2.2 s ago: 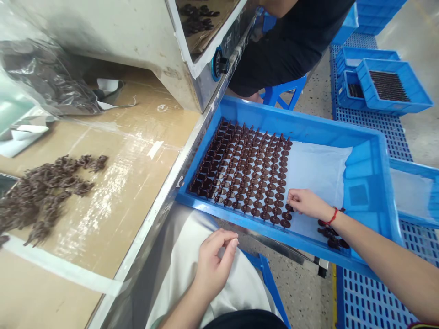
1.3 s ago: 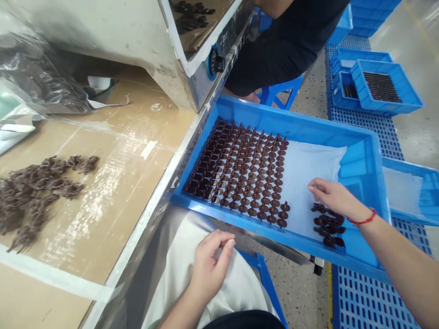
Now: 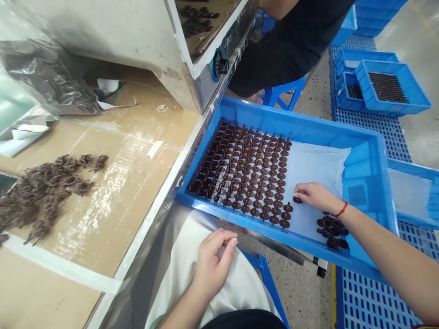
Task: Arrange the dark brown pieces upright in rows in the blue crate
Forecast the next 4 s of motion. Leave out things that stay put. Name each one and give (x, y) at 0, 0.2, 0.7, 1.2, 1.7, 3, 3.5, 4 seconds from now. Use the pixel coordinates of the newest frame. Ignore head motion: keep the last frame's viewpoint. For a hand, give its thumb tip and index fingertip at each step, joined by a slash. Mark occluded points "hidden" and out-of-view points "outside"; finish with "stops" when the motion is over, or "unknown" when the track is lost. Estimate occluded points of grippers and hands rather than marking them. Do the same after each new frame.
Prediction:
dark brown piece: (298, 198) (290, 201) stops
dark brown piece: hidden hidden hidden (324, 209) (319, 203) (289, 193) stops
dark brown piece: hidden hidden hidden hidden hidden hidden (335, 212) (317, 198)
right hand: (290, 194)/(296, 199) (283, 194)/(290, 199) (282, 195)/(288, 199) (309, 188)/(308, 189) (317, 203)/(322, 205) (283, 188)/(288, 190) (323, 196)/(324, 196) (310, 191)/(317, 193)

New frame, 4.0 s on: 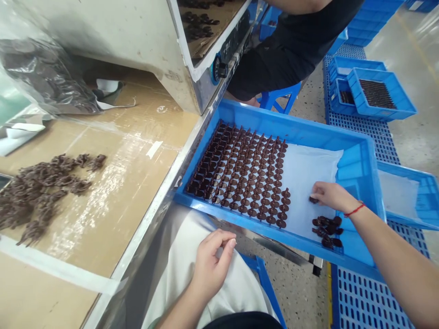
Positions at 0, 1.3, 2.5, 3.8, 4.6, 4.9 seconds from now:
dark brown piece: (313, 199) (286, 187) stops
dark brown piece: hidden hidden (297, 180) (287, 181) stops
dark brown piece: hidden hidden (316, 202) (316, 202) (308, 191) (296, 176)
right hand: (307, 192)/(313, 194) (297, 183)/(301, 185) (294, 174)/(300, 176) (285, 171)/(289, 172) (305, 192)/(309, 193) (292, 175)/(296, 177)

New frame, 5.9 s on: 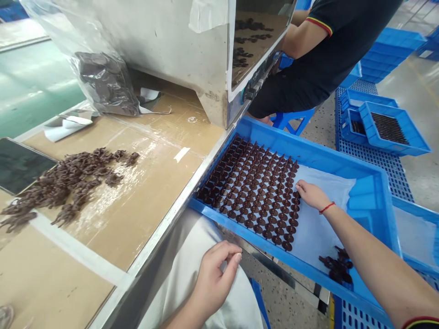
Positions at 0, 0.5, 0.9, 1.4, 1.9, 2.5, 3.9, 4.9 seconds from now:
dark brown piece: hidden (345, 251) (333, 228) (309, 192) (301, 189) stops
dark brown piece: hidden hidden hidden hidden hidden hidden (322, 214) (301, 182)
right hand: (295, 188)/(298, 188) (336, 240)/(344, 242) (325, 221)/(332, 224) (304, 186)/(310, 188) (298, 182)/(302, 185) (295, 181)/(299, 183) (323, 207)/(325, 207) (297, 178)/(300, 178)

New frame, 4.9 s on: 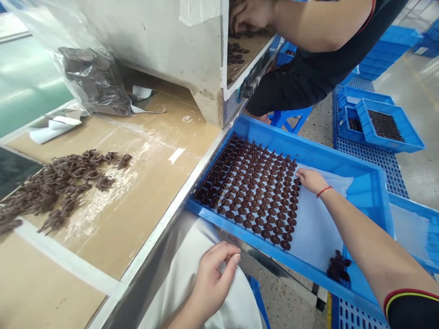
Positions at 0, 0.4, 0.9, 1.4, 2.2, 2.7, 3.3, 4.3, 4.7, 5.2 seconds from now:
dark brown piece: hidden hidden (335, 265) (313, 209) (300, 185) (304, 186) (311, 187) (299, 175) stops
right hand: (294, 177)/(297, 176) (300, 176)/(303, 174) (330, 254)/(340, 256) (312, 209)/(318, 213) (318, 190)/(319, 189) (304, 184)/(309, 187) (316, 185)/(319, 187) (296, 167)/(302, 171) stops

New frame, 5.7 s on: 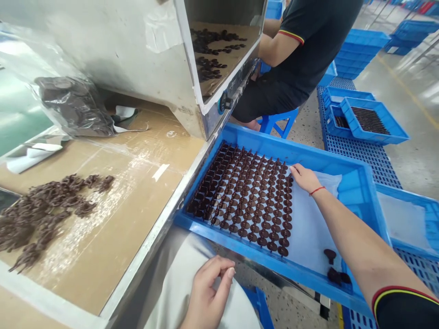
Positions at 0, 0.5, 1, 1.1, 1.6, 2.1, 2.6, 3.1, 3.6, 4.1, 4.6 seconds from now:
dark brown piece: (330, 255) (330, 255) (320, 240) (315, 229) (317, 214) (313, 214) (310, 216) (308, 217) (302, 242) (299, 226) (299, 215)
right hand: (288, 170)/(291, 170) (309, 196)/(313, 197) (313, 241)/(317, 241) (308, 230)/(313, 231) (309, 212)/(313, 214) (317, 213)/(320, 211) (308, 208)/(312, 212) (307, 212)/(311, 214) (296, 235)/(302, 240) (294, 222)/(300, 226) (295, 209)/(300, 213)

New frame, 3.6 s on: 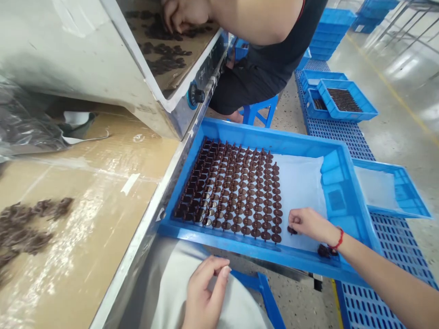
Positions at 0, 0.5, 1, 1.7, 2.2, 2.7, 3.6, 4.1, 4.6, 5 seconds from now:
dark brown piece: (292, 229) (288, 214) (287, 203) (286, 186) (284, 175) (283, 173) (277, 163) stops
right hand: (287, 222)/(293, 227) (284, 210)/(290, 213) (284, 197)/(289, 201) (283, 181)/(287, 183) (280, 171)/(285, 173) (279, 167)/(283, 169) (274, 157)/(278, 158) (273, 157)/(276, 158) (302, 169)/(303, 169) (280, 162)/(281, 162)

